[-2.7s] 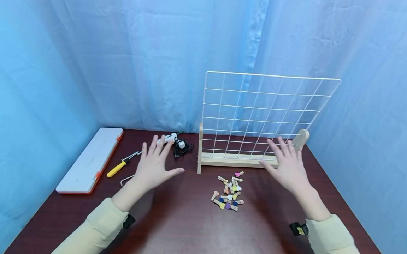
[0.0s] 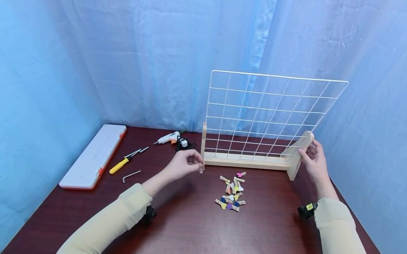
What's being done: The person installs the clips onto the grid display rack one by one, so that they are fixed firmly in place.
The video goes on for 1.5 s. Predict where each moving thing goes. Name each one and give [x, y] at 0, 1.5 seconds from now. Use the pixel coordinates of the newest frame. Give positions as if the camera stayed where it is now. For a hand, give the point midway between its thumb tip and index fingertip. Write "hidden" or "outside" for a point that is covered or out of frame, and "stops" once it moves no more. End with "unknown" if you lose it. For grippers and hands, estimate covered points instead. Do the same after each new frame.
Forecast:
orange heart wooden clip: [202, 168] [201, 120]
left hand: [206, 163] [201, 117]

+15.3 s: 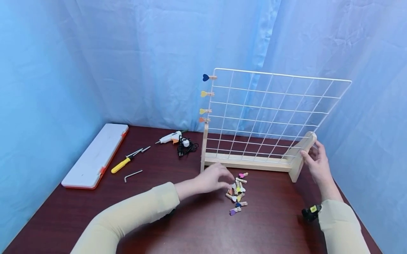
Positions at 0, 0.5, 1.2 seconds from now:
white heart wooden clip: [232, 198] [234, 197] [230, 189]
left hand: [236, 183] [238, 198] [238, 187]

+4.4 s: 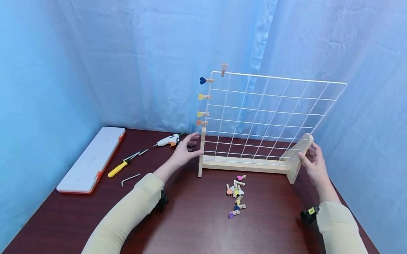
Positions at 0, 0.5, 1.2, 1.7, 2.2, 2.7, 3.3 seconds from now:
purple heart wooden clip: [233, 214] [233, 214] [233, 214] [233, 214] [232, 214] [229, 206] [249, 118]
right hand: [305, 147] [305, 147] [313, 143] [245, 176] [231, 212] [231, 206] [252, 116]

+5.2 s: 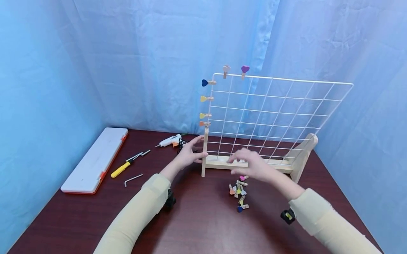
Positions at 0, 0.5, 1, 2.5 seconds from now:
orange heart wooden clip: [231, 190] [231, 191] [231, 189] [268, 71]
right hand: [232, 167] [232, 191] [231, 189] [272, 65]

